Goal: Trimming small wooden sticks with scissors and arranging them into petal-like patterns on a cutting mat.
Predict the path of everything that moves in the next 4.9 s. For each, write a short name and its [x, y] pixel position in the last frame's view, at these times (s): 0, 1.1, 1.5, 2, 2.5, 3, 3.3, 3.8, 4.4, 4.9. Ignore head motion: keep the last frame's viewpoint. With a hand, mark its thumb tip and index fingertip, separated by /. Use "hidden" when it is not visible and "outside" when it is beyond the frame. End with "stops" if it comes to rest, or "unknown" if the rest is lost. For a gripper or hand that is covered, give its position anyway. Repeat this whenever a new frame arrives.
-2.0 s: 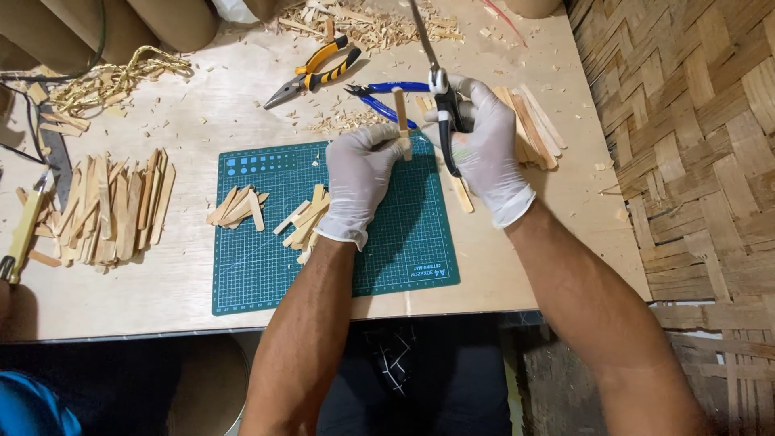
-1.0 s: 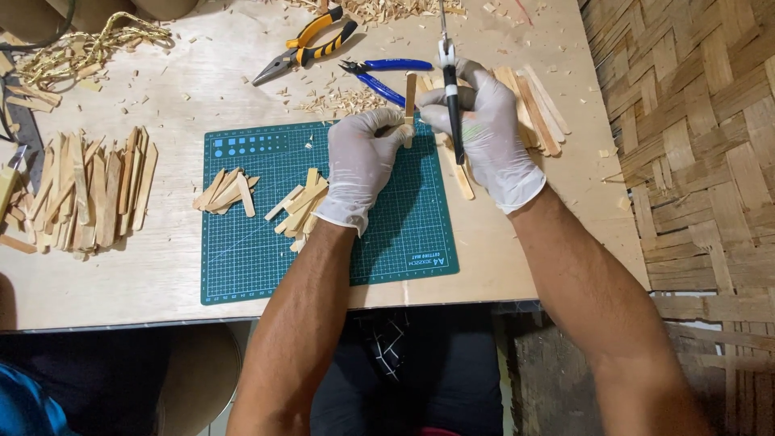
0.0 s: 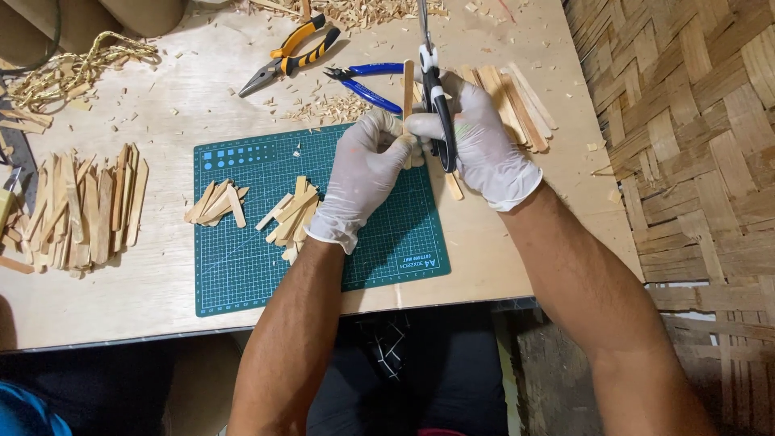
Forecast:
black and white scissors: [431, 70] [356, 172] [352, 196] [363, 190] [428, 205] [431, 217] [424, 211] [424, 213] [425, 217] [426, 222]
brownish wooden stick: [408, 92] [228, 118] [293, 137] [320, 135] [394, 156] [407, 167] [413, 169] stops
short pale wooden stick piece: [408, 143] [224, 174] [284, 184] [313, 180] hidden hidden hidden hidden hidden hidden
left hand: [416, 133]/[411, 139] [223, 168]/[244, 176] [279, 182]/[298, 190] [307, 180]/[328, 187] [383, 192]/[396, 205] [399, 198]/[408, 207] stops
right hand: [405, 123]/[409, 78] [358, 221]/[348, 183] [355, 241]/[348, 206] [364, 233]/[358, 200] [425, 238]/[425, 217] [423, 249]/[439, 246] [409, 235]/[427, 241] [420, 244]/[441, 237] [424, 245]/[442, 242] [411, 253]/[430, 251]

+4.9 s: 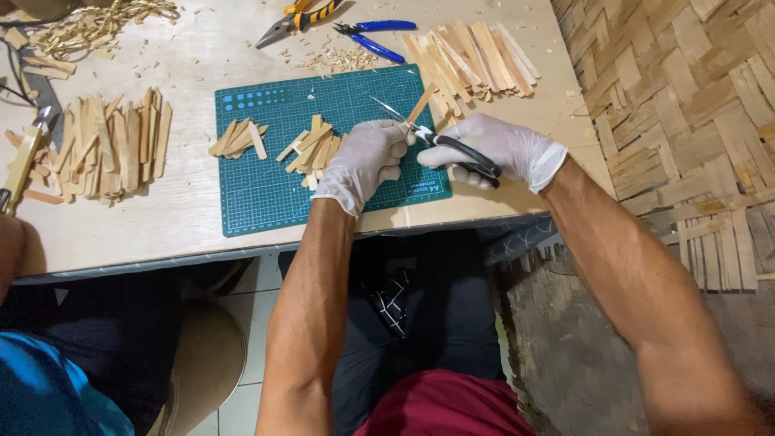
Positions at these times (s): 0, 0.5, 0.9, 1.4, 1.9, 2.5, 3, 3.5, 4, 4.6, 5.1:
black and white scissors: [434, 138] [432, 137] [436, 140] [384, 37] [303, 24] outside [393, 17] [403, 23] [403, 30] [391, 55] [387, 63]
brownish wooden stick: [419, 107] [418, 105] [314, 44] hidden hidden [305, 24] [360, 56] [391, 77] [407, 90] [391, 92] [395, 89]
short pale wooden stick piece: hidden [408, 137] [407, 131] [402, 125] [407, 133] [388, 131] [362, 87] [380, 98] [393, 103] [382, 107] [386, 109]
left hand: [409, 128]/[414, 138] [408, 128]/[411, 136] [408, 128]/[414, 134] [398, 131]/[409, 126] [407, 137]/[410, 132] [391, 133]/[389, 124] [361, 80]/[348, 67] [386, 96]/[383, 91] [396, 102]/[387, 87] stops
right hand: [421, 165]/[437, 167] [429, 164]/[441, 164] [431, 168]/[441, 165] [377, 70]/[377, 41] [322, 39]/[309, 13] [327, 32]/[327, 5] [376, 72]/[374, 28] [383, 77]/[386, 25] [390, 68]/[392, 24] [386, 84]/[377, 47] [390, 91]/[374, 50]

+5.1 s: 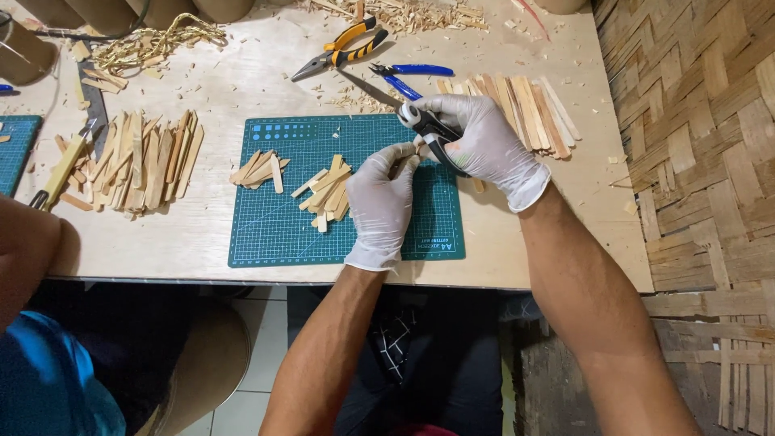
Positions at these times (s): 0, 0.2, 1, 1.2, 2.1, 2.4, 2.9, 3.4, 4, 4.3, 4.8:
black and white scissors: [414, 119] [423, 105] [439, 104] [430, 112] [416, 122] [416, 115] [416, 104] [430, 96] stops
left hand: [417, 157]/[414, 144] [409, 155]/[407, 139] [433, 158]/[432, 147] [429, 158]/[428, 151] [403, 165]/[403, 167] [399, 166]/[397, 165] [403, 148]/[401, 149] [415, 152]/[408, 148] [417, 151]/[410, 151] stops
right hand: [414, 147]/[403, 105] [419, 135]/[407, 95] [434, 141]/[425, 95] [430, 143]/[418, 102] [417, 152]/[418, 108] [419, 153]/[434, 145] [411, 132]/[413, 81] [427, 133]/[416, 92] [417, 138]/[419, 90] [413, 145]/[412, 93] [413, 144]/[412, 96]

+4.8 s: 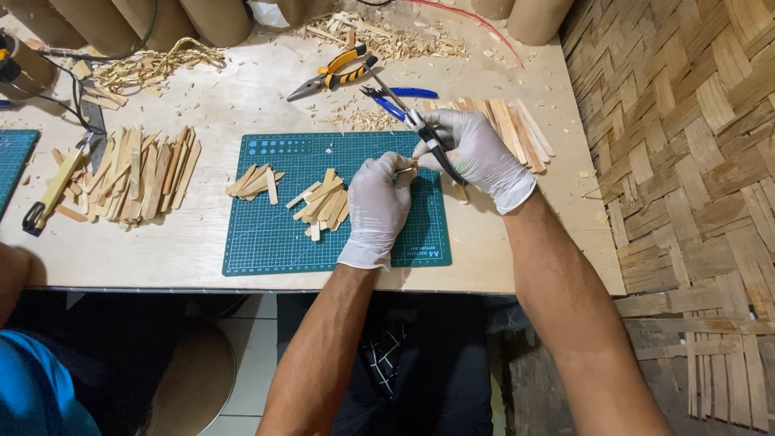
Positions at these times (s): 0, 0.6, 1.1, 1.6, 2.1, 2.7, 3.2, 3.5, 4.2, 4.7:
black and white scissors: [419, 124] [442, 109] [463, 94] [451, 106] [449, 90] [438, 87] [429, 130] [433, 137] stops
brownish wooden stick: [414, 162] [426, 162] [439, 161] [432, 173] [430, 139] [384, 106] [387, 108] [391, 113] [398, 119] [397, 122]
short pale wooden stick piece: [404, 171] [381, 157] [417, 149] [410, 158] [388, 143] [362, 125] [363, 126] [368, 128] [374, 131] [373, 132]
left hand: [412, 172]/[408, 173] [383, 151]/[378, 126] [444, 148]/[453, 158] [443, 157]/[449, 164] [437, 148]/[436, 143] [386, 110]/[397, 117] [390, 111]/[400, 120] [393, 117]/[403, 123] [398, 123]/[408, 128] [401, 124]/[403, 142]
right hand: [409, 165]/[407, 121] [425, 155]/[429, 111] [444, 148]/[445, 103] [432, 159]/[434, 114] [425, 136]/[437, 96] [424, 119]/[420, 105] [424, 170]/[420, 146] [428, 178]/[423, 147] stops

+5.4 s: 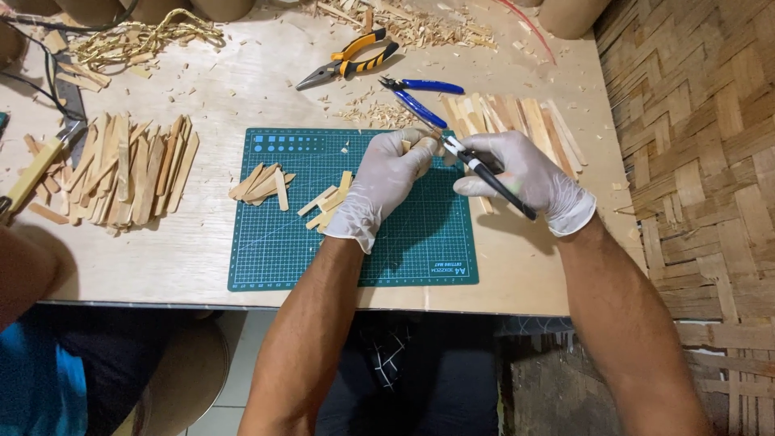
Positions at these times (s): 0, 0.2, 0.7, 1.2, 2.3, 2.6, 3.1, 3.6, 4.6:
black and white scissors: [461, 153] [461, 148] [461, 146] [488, 104] [474, 113] [473, 114] [507, 83] [540, 72] [494, 107]
brownish wooden stick: [434, 137] [434, 137] [434, 131] [427, 118] [450, 164] [448, 163] [385, 154] [355, 184] [344, 195]
short pale wooden stick piece: [407, 144] [406, 143] [406, 140] hidden [446, 157] [444, 156] [385, 151] [409, 146] [451, 138]
left hand: [439, 141]/[437, 162] [436, 141]/[437, 160] [438, 135]/[447, 149] [429, 121]/[437, 118] [452, 164]/[467, 163] [452, 168]/[461, 161] [389, 159]/[393, 173] [342, 188]/[352, 180] [453, 153]/[451, 149]
right hand: [451, 191]/[443, 159] [455, 187]/[447, 156] [455, 187]/[454, 165] [464, 132]/[475, 96] [451, 148]/[461, 106] [449, 149]/[457, 109] [481, 117]/[495, 86] [514, 104]/[542, 57] [495, 127]/[503, 98]

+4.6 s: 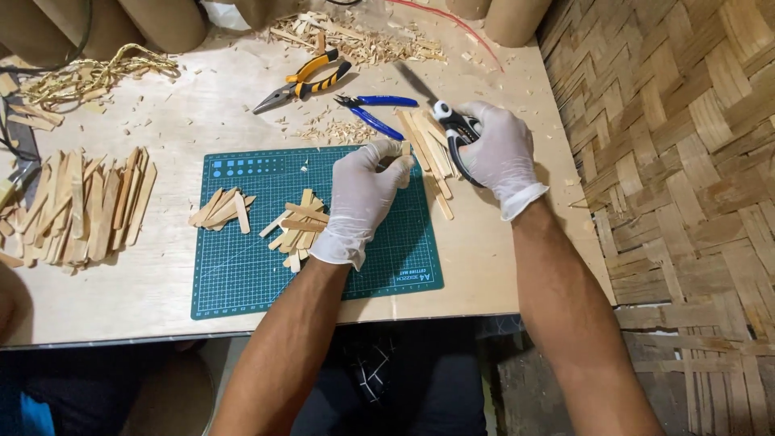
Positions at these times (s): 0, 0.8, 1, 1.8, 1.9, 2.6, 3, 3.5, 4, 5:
black and white scissors: [446, 116] [438, 105] [443, 102] [427, 117] [427, 117] [421, 119] [411, 123] [416, 119] stops
short pale wooden stick piece: [406, 149] [403, 159] [401, 161] [397, 159] [396, 159] [391, 163] [396, 162] [397, 154] [396, 158] [394, 163]
long pale wooden stick: [434, 155] [410, 132] [414, 127] [401, 138] stops
right hand: [448, 135]/[453, 107] [409, 143]/[424, 98] [412, 137]/[430, 96] [400, 153]/[410, 111] [401, 154]/[410, 115] [396, 154]/[408, 114] [397, 151]/[409, 107] [403, 156]/[412, 106] [402, 157]/[410, 108] [393, 153]/[415, 100]

